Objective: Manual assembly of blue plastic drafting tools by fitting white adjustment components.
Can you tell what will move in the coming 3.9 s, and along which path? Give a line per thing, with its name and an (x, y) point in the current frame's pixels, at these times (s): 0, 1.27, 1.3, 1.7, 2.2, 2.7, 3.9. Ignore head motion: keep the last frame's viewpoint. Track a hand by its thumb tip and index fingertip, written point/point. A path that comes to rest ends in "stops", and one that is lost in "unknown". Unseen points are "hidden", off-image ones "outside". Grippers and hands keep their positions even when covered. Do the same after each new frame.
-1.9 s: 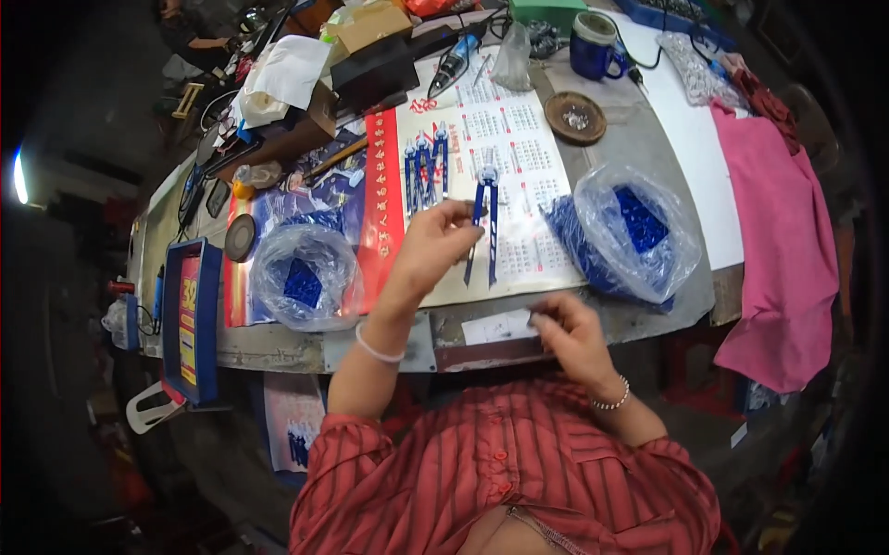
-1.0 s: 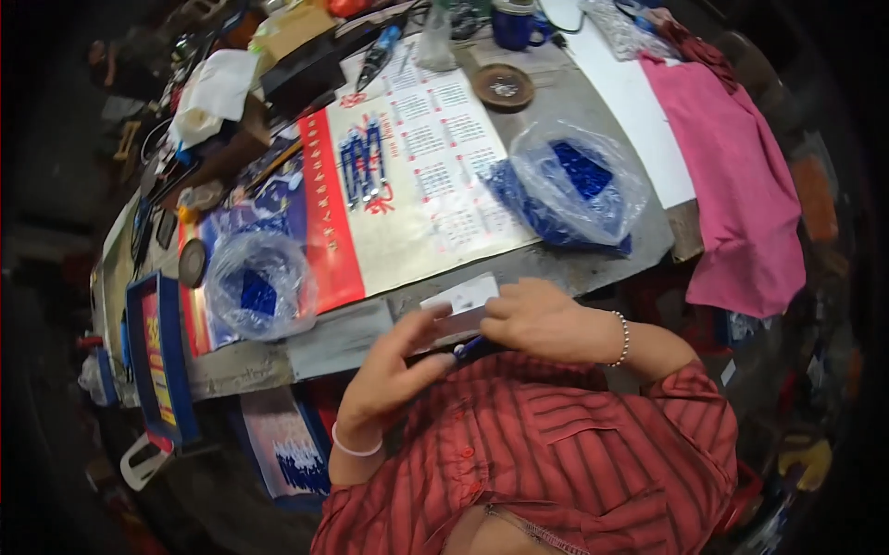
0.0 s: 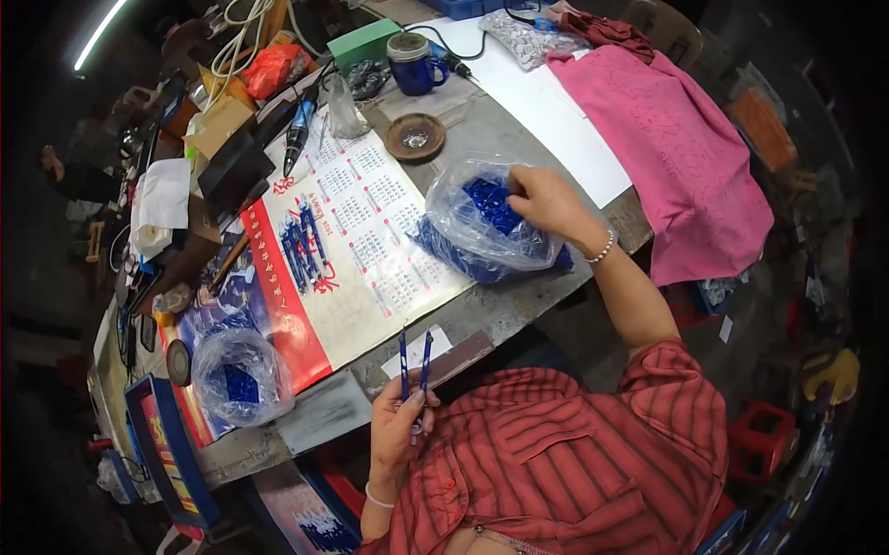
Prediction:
blue drafting compass with white head: (414, 386) (407, 378) (406, 380) (402, 380) (407, 380) (402, 396) (361, 443)
blue plastic leg cover strip: hidden (419, 367) (418, 369) (410, 366) (409, 351) hidden hidden
left hand: (418, 393)/(423, 374) (384, 378)/(417, 357) (382, 378)/(415, 358) (380, 381)/(413, 360) (412, 384)/(418, 369) (390, 394)/(422, 386) (351, 441)/(363, 439)
right hand: (515, 198)/(519, 192) (419, 343)/(414, 338) (417, 347)/(413, 341) (410, 352)/(406, 346) (412, 356)/(407, 340) (397, 364)/(396, 367) (249, 376)/(244, 372)

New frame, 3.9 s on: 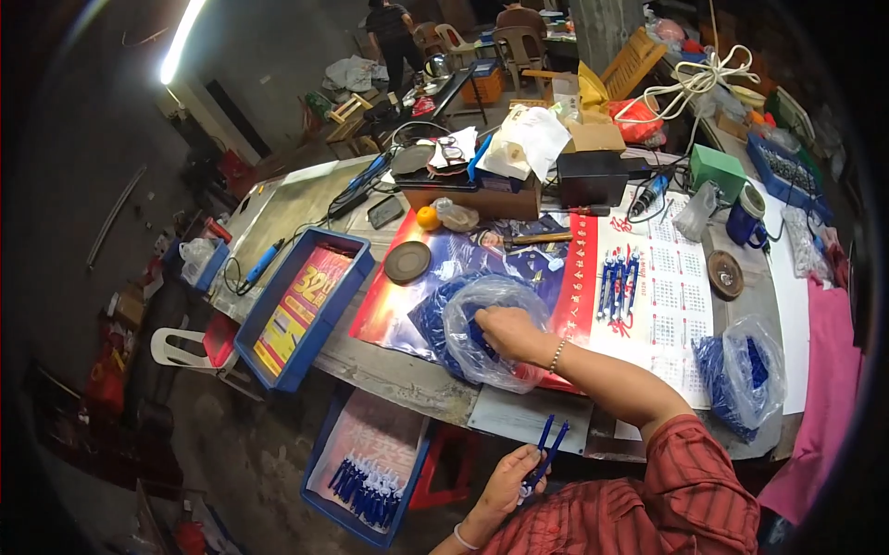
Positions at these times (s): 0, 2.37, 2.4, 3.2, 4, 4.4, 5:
blue drafting compass with white head: (540, 459) (623, 428) (623, 432) (617, 441) (639, 448) (631, 441) (637, 446)
blue plastic leg cover strip: hidden (651, 408) (651, 410) (629, 429) (640, 428) (629, 425) (635, 430)
left hand: (535, 452)/(544, 458) (612, 441)/(618, 434) (613, 443)/(619, 436) (616, 452)/(619, 440) (627, 455)/(629, 461) (619, 449)/(620, 459) (626, 454)/(624, 464)
right hand: (489, 332)/(488, 325) (640, 420)/(640, 404) (640, 422)/(640, 406) (635, 430)/(638, 425) (640, 425)/(637, 438) (623, 439)/(623, 448) (640, 416)/(635, 431)

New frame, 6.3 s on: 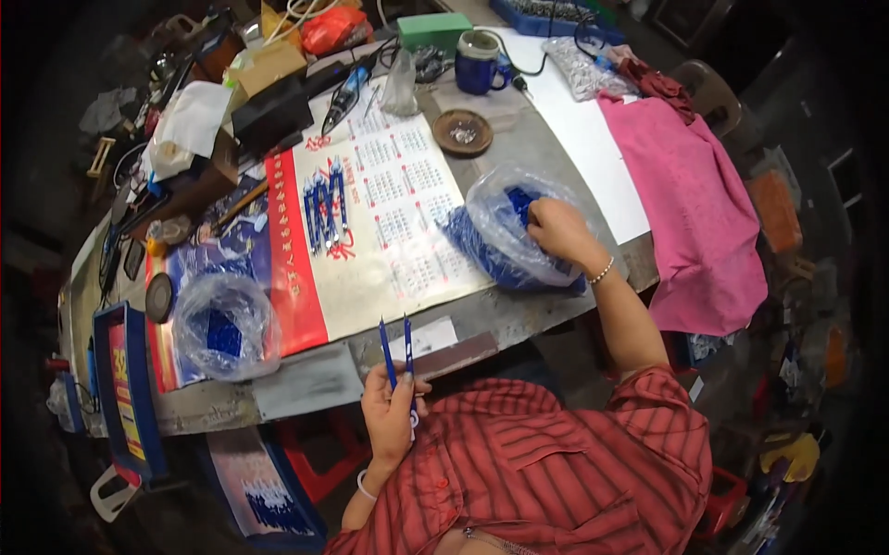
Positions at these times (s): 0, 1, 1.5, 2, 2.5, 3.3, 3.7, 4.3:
blue drafting compass with white head: (401, 372) (402, 376) (401, 375) (403, 374) (403, 372) (326, 417) (325, 423) (340, 418)
blue plastic leg cover strip: hidden (451, 312) (423, 377) (415, 376) (415, 352) hidden hidden hidden
left hand: (405, 377)/(404, 368) (404, 381)/(405, 370) (385, 378)/(405, 369) (407, 383)/(412, 371) (413, 386)/(409, 373) (316, 417)/(328, 421) (318, 422)/(328, 424) (332, 418)/(342, 421)
right hand: (534, 225)/(540, 222) (457, 320)/(453, 310) (441, 381)/(432, 372) (431, 374)/(417, 366) (415, 365)/(410, 338) (251, 535)/(239, 512) (211, 379)/(209, 368) (235, 323)/(237, 314)

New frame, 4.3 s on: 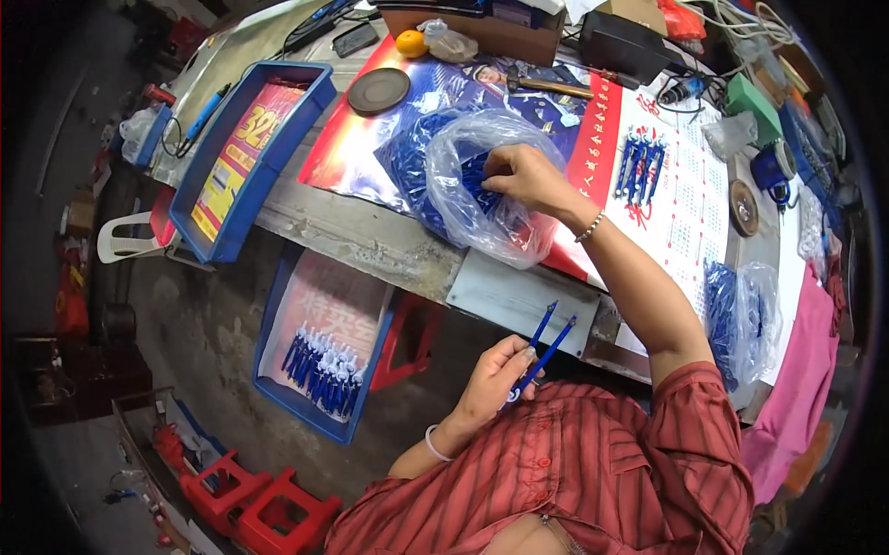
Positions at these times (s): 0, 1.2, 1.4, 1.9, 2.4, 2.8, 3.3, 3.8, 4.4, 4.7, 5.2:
blue drafting compass with white head: (536, 357) (598, 373) (601, 371) (597, 364) (659, 360) (641, 375) (641, 374) (648, 350) (655, 356) (649, 369) (649, 363)
left hand: (529, 352)/(534, 361) (596, 377)/(599, 363) (601, 375)/(605, 361) (593, 370)/(597, 362) (640, 374)/(645, 363) (630, 384)/(641, 370) (631, 374)/(628, 383) (637, 357)/(630, 369) (641, 364)/(633, 377) (635, 375)/(627, 388) (631, 367)/(626, 376)
right hand: (487, 183)/(493, 177) (630, 376)/(629, 365) (630, 374)/(634, 361) (656, 365)/(676, 342) (668, 344)/(663, 341) (656, 346)/(652, 348) (649, 346)/(646, 365) (643, 342)/(632, 348) (647, 350)/(646, 358) (652, 346)/(653, 363) (663, 329)/(655, 339)

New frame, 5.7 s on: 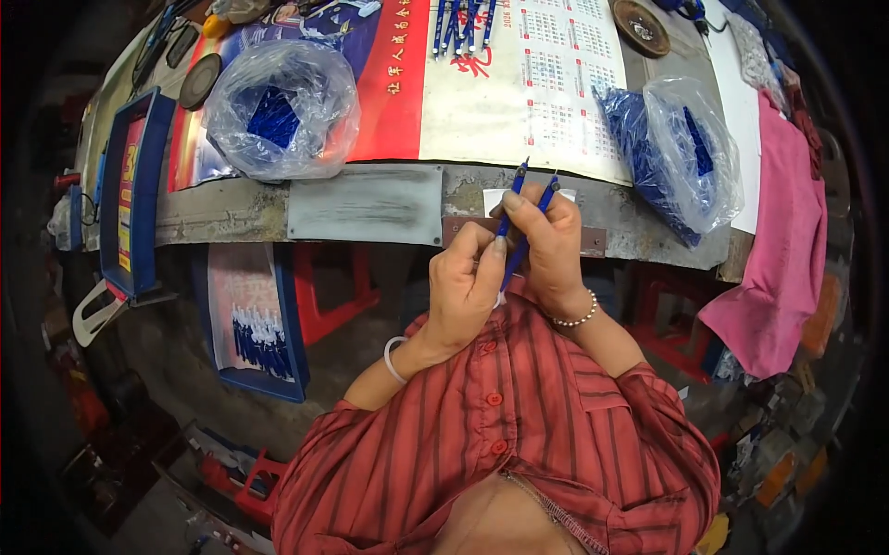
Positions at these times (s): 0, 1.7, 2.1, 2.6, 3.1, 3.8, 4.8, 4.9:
blue drafting compass with white head: (515, 230) (498, 242) (510, 220) (517, 234) (556, 146) (535, 150) (512, 208) (516, 208)
left hand: (498, 245)/(496, 257) (509, 251)/(503, 209) (503, 244)/(508, 197) (505, 252)/(515, 214) (500, 183)/(498, 141) (527, 189)/(521, 192) (523, 182)/(510, 208) (530, 183)/(517, 211)
right hand: (510, 201)/(515, 218) (512, 206)/(526, 205) (509, 225)/(519, 225) (533, 230)/(538, 219) (582, 196)/(586, 183) (532, 134)/(531, 132) (526, 254)/(517, 246) (532, 256)/(521, 247)

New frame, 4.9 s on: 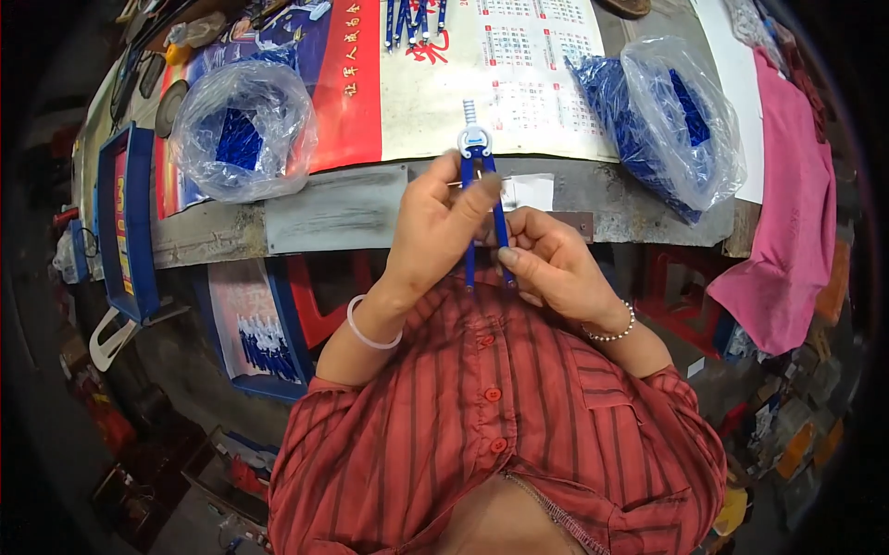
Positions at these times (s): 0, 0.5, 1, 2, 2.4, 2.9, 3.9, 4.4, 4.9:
blue drafting compass with white head: (482, 203) (485, 206) (491, 192) (488, 194) (531, 167) (503, 134) stops
left hand: (492, 175)/(484, 206) (489, 163)/(488, 206) (485, 142)/(486, 198) (487, 141)/(488, 196) (516, 200)/(511, 212) (494, 185)/(488, 177) stops
right hand: (503, 253)/(493, 243) (508, 254)/(496, 246) (510, 240)/(503, 233) (509, 241)/(501, 232) (540, 148)/(530, 164) (492, 111)/(497, 118) (481, 119)/(486, 126) (483, 126)/(488, 126) (485, 118)/(491, 126)

